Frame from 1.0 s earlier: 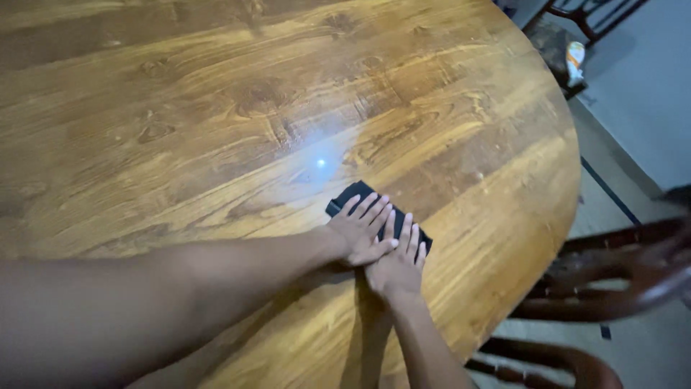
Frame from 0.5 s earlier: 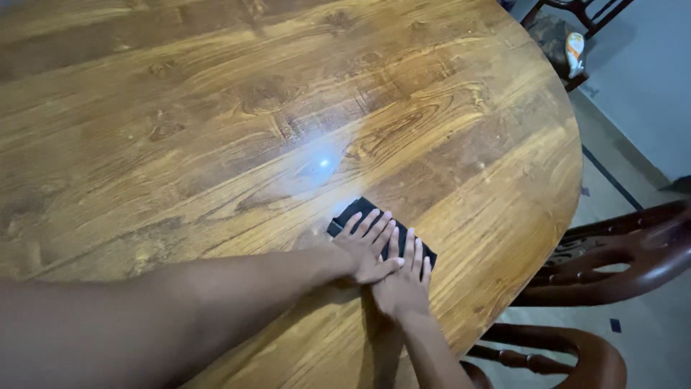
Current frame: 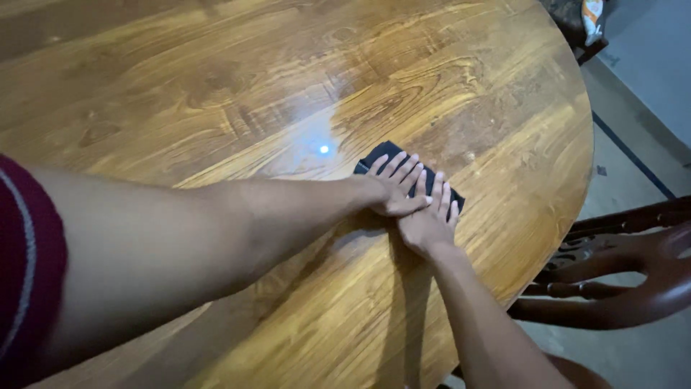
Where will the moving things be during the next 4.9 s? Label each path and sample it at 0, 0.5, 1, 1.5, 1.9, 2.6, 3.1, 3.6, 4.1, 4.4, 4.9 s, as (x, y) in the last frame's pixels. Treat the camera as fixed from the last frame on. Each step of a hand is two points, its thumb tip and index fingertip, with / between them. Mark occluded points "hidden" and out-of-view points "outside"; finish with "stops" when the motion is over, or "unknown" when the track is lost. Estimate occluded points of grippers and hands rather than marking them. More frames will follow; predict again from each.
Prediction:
folded black cloth: (410, 179) (452, 127) (371, 181) (260, 228) (264, 194) (323, 48) (291, 70) (221, 147) (234, 81) (244, 27) (230, 38)
left hand: (430, 201)/(417, 167) (471, 144)/(457, 121) (389, 204)/(375, 169) (270, 258)/(262, 213) (281, 217)/(269, 181) (338, 57)/(325, 43) (304, 82)/(294, 61) (236, 165)/(224, 136) (250, 93)/(237, 74) (258, 36)/(248, 19) (246, 47)/(235, 31)
right hand: (400, 208)/(426, 172) (443, 149)/(467, 120) (361, 214)/(387, 175) (251, 264)/(275, 219) (256, 227)/(282, 183) (320, 68)/(332, 39) (281, 91)/(300, 60) (215, 180)/(232, 137) (231, 108)/(244, 69) (239, 47)/(253, 18) (222, 58)/(240, 27)

